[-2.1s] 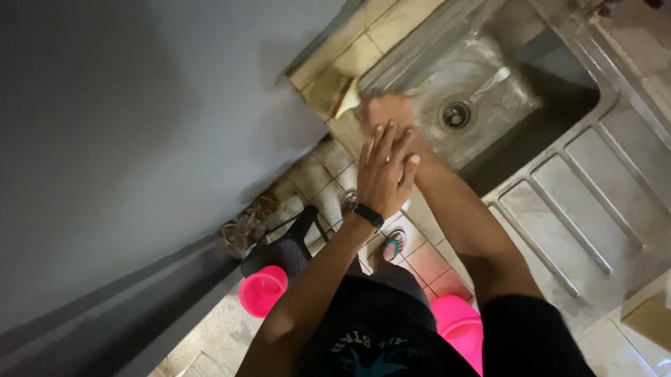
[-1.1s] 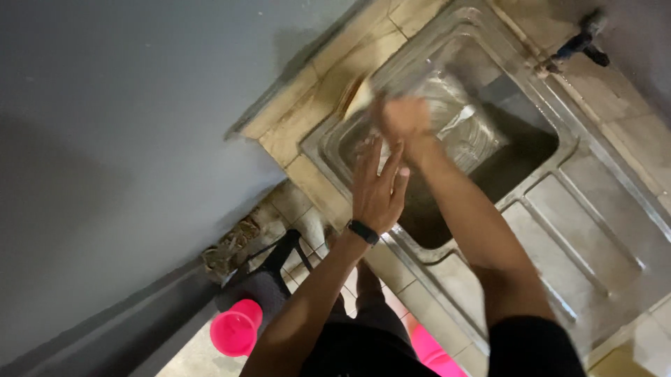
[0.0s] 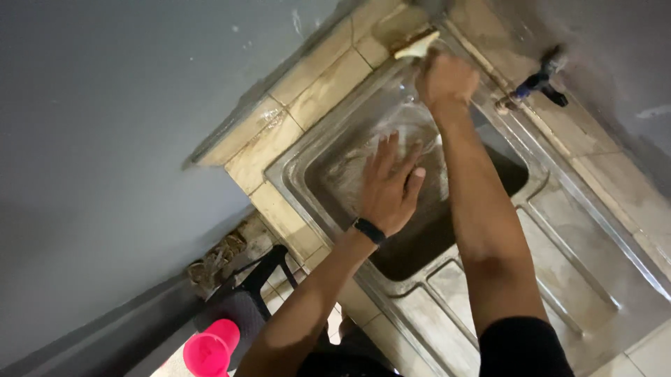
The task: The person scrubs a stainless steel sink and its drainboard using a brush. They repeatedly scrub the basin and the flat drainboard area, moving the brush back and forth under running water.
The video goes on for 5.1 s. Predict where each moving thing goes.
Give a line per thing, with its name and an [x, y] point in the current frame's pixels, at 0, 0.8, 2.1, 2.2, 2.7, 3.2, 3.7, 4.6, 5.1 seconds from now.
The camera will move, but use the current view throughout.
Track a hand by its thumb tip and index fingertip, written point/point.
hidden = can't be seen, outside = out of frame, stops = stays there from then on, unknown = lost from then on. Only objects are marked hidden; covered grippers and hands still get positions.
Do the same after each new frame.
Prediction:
wide paintbrush with cream handle: [415, 44] [364, 95] [372, 100] [412, 69] [367, 96] [350, 119] [381, 89] [369, 117] [359, 140]
left hand: [421, 173]/[421, 147] [426, 167]/[425, 139] [413, 173]/[409, 143] [414, 174]/[410, 144] [413, 170]/[405, 137] [412, 173]/[401, 140] [409, 179]/[400, 146] [407, 194]/[401, 167] [406, 192]/[403, 173]
right hand: [421, 69]/[435, 79] [402, 101]/[416, 110] [408, 112]/[424, 105] [417, 98]/[438, 86] [405, 106]/[415, 111] [398, 115]/[404, 114] [390, 109]/[404, 111] [382, 139]/[384, 147] [374, 153]/[376, 159]

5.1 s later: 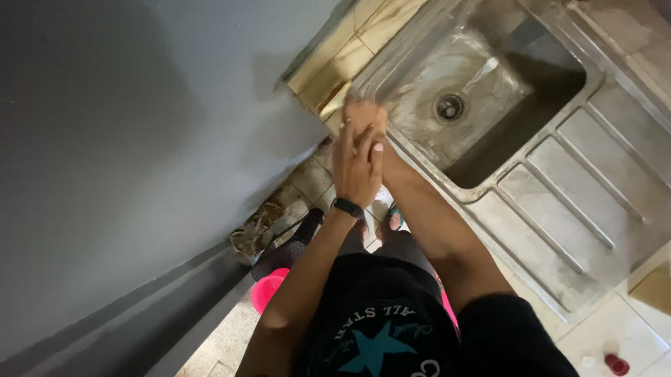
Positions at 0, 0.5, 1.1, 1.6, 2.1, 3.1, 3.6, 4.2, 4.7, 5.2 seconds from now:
wide paintbrush with cream handle: [334, 98] [329, 99] [352, 75] [314, 90] [315, 90] [324, 60] [321, 70] [318, 95] [324, 59] [336, 32]
left hand: [380, 146]/[376, 126] [380, 153]/[374, 137] [382, 143]/[377, 121] [361, 139]/[356, 117] [365, 144]/[359, 123] [366, 124]/[366, 101] [373, 125]/[372, 101] [351, 146]/[349, 140] [345, 121]/[349, 119] [356, 90]/[363, 92]
right hand: [351, 111]/[353, 117] [346, 120]/[346, 120] [368, 95]/[368, 99] [344, 106]/[345, 108] [352, 105]/[351, 112] [355, 73]/[354, 75] [356, 79]/[356, 80] [340, 115]/[341, 107] [344, 81]/[345, 76] [356, 48]/[360, 41]

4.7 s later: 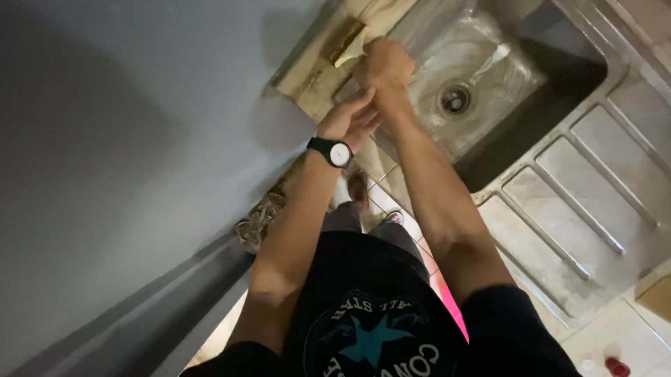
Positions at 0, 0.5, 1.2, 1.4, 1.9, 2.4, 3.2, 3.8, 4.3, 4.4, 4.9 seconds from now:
wide paintbrush with cream handle: [350, 45] [362, 18] outside outside outside outside outside outside [326, 69] [320, 75] [339, 74]
left hand: [367, 98]/[372, 97] [379, 66]/[385, 70] [396, 52]/[390, 32] [407, 43]/[395, 9] [417, 7]/outside [406, 28]/[397, 17] [405, 47]/[407, 12] [407, 52]/[411, 29] [358, 130]/[362, 120] [354, 135]/[357, 126] [368, 134]/[371, 123]
right hand: [369, 66]/[371, 61] [382, 33]/[385, 26] [393, 0]/outside outside outside outside outside/[397, 3] [396, 10]/[399, 15] [338, 92]/[340, 88] [333, 98]/[338, 96] [354, 92]/[357, 102]

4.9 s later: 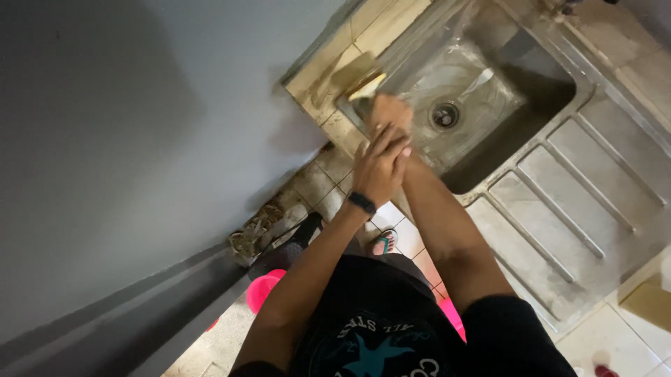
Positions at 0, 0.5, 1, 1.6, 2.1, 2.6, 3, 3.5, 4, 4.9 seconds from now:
wide paintbrush with cream handle: [365, 85] [340, 134] [377, 200] [408, 213] [396, 155] [411, 160] [407, 198] [419, 244] [400, 195] [349, 126]
left hand: [409, 149]/[409, 137] [387, 206]/[387, 200] [431, 295]/[432, 288] [463, 309]/[451, 286] [453, 235]/[431, 214] [425, 233]/[423, 223] [404, 259]/[406, 247] [435, 280]/[432, 266] [410, 228]/[410, 219] [356, 184]/[345, 180]
right hand: [380, 104]/[381, 113] [354, 155]/[354, 150] [392, 222]/[392, 216] [422, 238]/[422, 223] [414, 179]/[418, 164] [427, 189]/[431, 177] [424, 221]/[424, 211] [420, 274]/[423, 264] [388, 201]/[395, 184] [354, 157]/[355, 151]

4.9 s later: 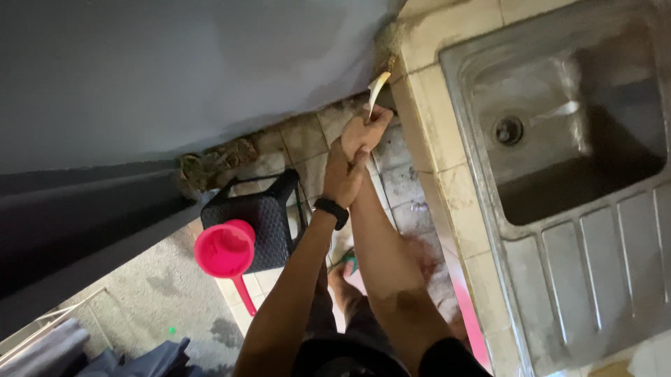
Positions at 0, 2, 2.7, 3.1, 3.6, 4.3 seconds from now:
wide paintbrush with cream handle: [382, 80] [408, 233] [419, 244] [445, 263] [408, 205] [418, 231]
left hand: [370, 151]/[353, 139] [387, 309]/[372, 292] [399, 313]/[382, 302] [445, 365]/[439, 340] [413, 296]/[393, 269] [422, 317]/[403, 278]
right hand: [372, 117]/[374, 111] [386, 268]/[399, 256] [409, 269]/[407, 264] [440, 288]/[448, 281] [403, 230]/[411, 215] [415, 258]/[422, 245]

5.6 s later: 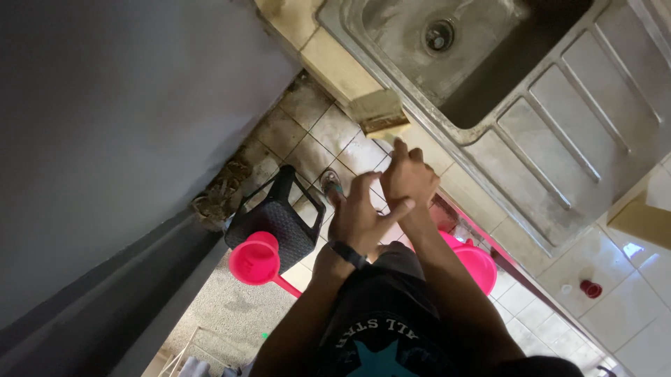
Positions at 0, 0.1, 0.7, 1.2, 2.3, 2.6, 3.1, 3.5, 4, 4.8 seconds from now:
wide paintbrush with cream handle: [385, 126] [357, 106] [368, 101] [336, 57] [437, 145] [366, 98] [403, 139] [477, 188] [505, 205] [507, 212]
left hand: [405, 200]/[373, 171] [392, 187]/[363, 172] [399, 196]/[373, 177] [367, 152]/[355, 146] [437, 216]/[422, 220] [375, 172]/[373, 180] [405, 209]/[393, 220] [465, 252]/[444, 257] [482, 261]/[458, 267] [486, 268]/[457, 267]
right hand: [385, 167]/[394, 139] [369, 149]/[370, 123] [386, 143]/[384, 122] [353, 93]/[348, 72] [440, 182]/[444, 165] [377, 140]/[376, 118] [406, 185]/[413, 160] [468, 221]/[477, 207] [488, 232]/[495, 226] [487, 237]/[495, 226]

